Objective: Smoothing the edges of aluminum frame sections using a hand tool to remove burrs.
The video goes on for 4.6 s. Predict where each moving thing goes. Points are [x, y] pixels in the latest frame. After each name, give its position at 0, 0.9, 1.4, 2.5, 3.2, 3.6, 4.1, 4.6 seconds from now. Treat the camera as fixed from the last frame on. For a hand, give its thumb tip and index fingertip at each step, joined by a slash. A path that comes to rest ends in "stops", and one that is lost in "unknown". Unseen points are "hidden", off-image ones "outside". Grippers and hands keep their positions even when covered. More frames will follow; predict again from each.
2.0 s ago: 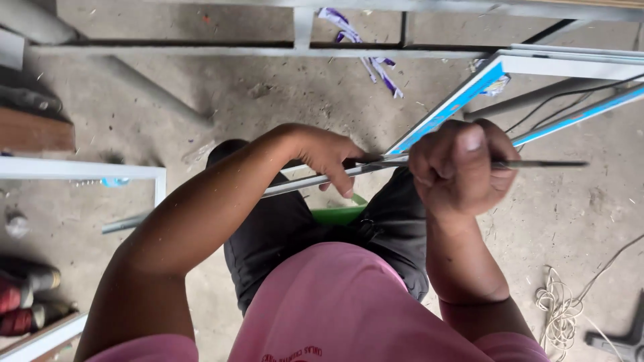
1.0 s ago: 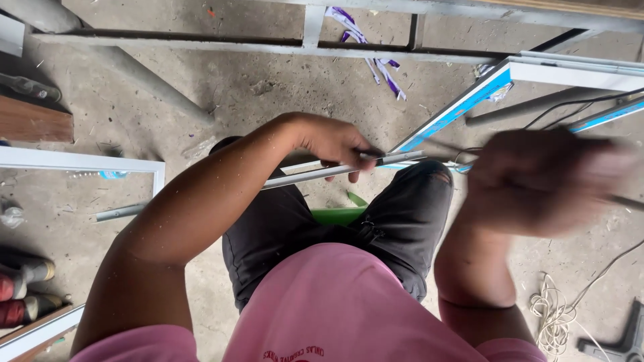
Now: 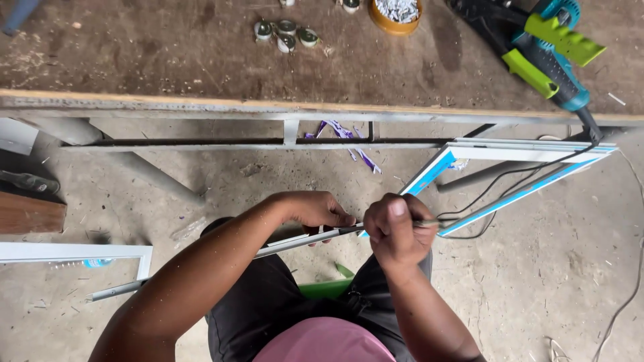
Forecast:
left hand: [352, 222]/[347, 230] [370, 220]/[340, 242] [362, 222]/[341, 240] [353, 228]/[343, 246] [361, 231]/[343, 248] [354, 232]/[341, 247] [354, 230]/[342, 244] [362, 225]/[341, 243]
right hand: [393, 201]/[395, 230] [386, 204]/[389, 232] [395, 208]/[395, 234] [401, 202]/[394, 232] [396, 207]/[394, 235] [386, 202]/[384, 227] [384, 209]/[382, 233] [396, 203]/[393, 231]

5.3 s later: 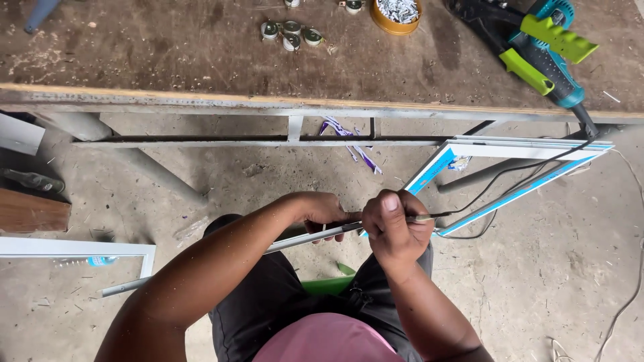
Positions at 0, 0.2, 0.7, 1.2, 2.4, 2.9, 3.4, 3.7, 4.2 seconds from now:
metal hand file: [411, 219] [413, 218] [411, 212] [402, 219] [398, 224] [396, 224] [397, 223] [391, 219] [396, 221]
right hand: [383, 195]/[387, 223] [387, 195]/[391, 224] [388, 191]/[389, 222] [381, 192]/[378, 226] [375, 199]/[374, 228] [373, 201]/[375, 230] [377, 201]/[378, 228] [371, 196]/[371, 223] [373, 203]/[376, 232]

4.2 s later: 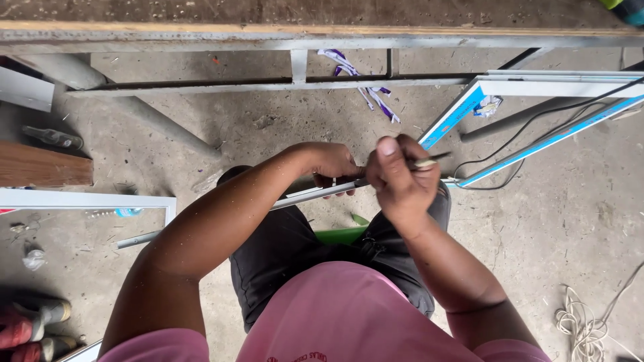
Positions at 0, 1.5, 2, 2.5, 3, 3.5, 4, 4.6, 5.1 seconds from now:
metal hand file: [411, 166] [420, 154] [429, 155] [456, 140] [452, 148] [480, 169] [500, 183] [455, 196] [449, 210]
aluminum frame with blue film: [283, 203] [278, 197] [277, 198] [278, 195] [276, 199] [276, 207] [280, 216] [291, 247] [282, 241]
left hand: [365, 179]/[354, 193] [369, 171]/[350, 187] [370, 170]/[351, 188] [375, 172]/[351, 188] [374, 172]/[351, 188] [375, 177]/[340, 179] [380, 186]/[340, 187] [387, 214]/[343, 209] [372, 230]/[374, 223]
right hand: [385, 147]/[388, 179] [390, 135]/[395, 167] [400, 134]/[406, 165] [477, 110]/[461, 145] [491, 117]/[473, 142] [532, 142]/[506, 169] [567, 158]/[537, 185] [515, 212]/[490, 214] [513, 218]/[474, 215]

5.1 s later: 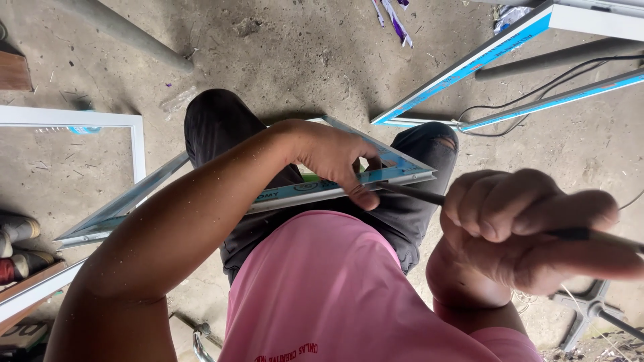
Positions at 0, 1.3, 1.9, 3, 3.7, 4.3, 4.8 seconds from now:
metal hand file: [503, 219] [510, 190] [523, 178] [500, 210] [486, 197] [515, 213] [525, 203]
aluminum frame with blue film: [264, 201] [266, 184] [267, 194] [271, 189] [269, 192] [268, 195] [269, 186]
left hand: [376, 203]/[376, 185] [353, 191]/[376, 170] [351, 198]/[375, 177] [355, 193]/[368, 173] [355, 194]/[371, 171] [351, 196]/[370, 178] [353, 190]/[372, 170]
right hand: [619, 266]/[537, 232] [613, 218]/[527, 202] [624, 190]/[549, 195] [591, 266]/[512, 231] [570, 231]/[512, 224] [624, 256]/[553, 239] outside/[547, 225]

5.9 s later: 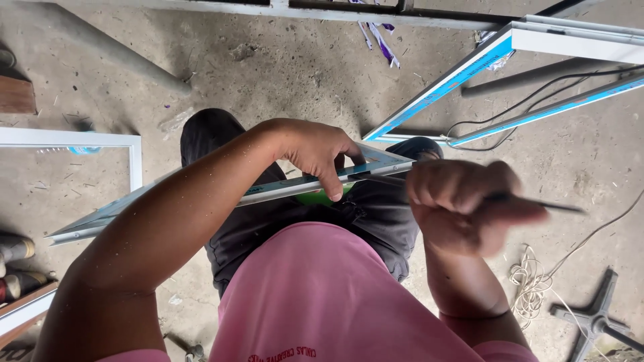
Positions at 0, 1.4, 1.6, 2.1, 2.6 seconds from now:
metal hand file: [468, 192] [343, 161] [338, 159] [334, 164] [334, 167]
aluminum frame with blue film: [252, 195] [201, 132] [198, 128] [209, 151] [213, 150]
left hand: [335, 200]/[357, 182] [318, 120]/[345, 103] [319, 115]/[346, 97] [324, 134]/[353, 120] [327, 130]/[354, 118]
right hand: [544, 212]/[467, 206] [363, 129]/[348, 139] [357, 126]/[342, 136] [339, 131]/[328, 144] [333, 133]/[325, 148]

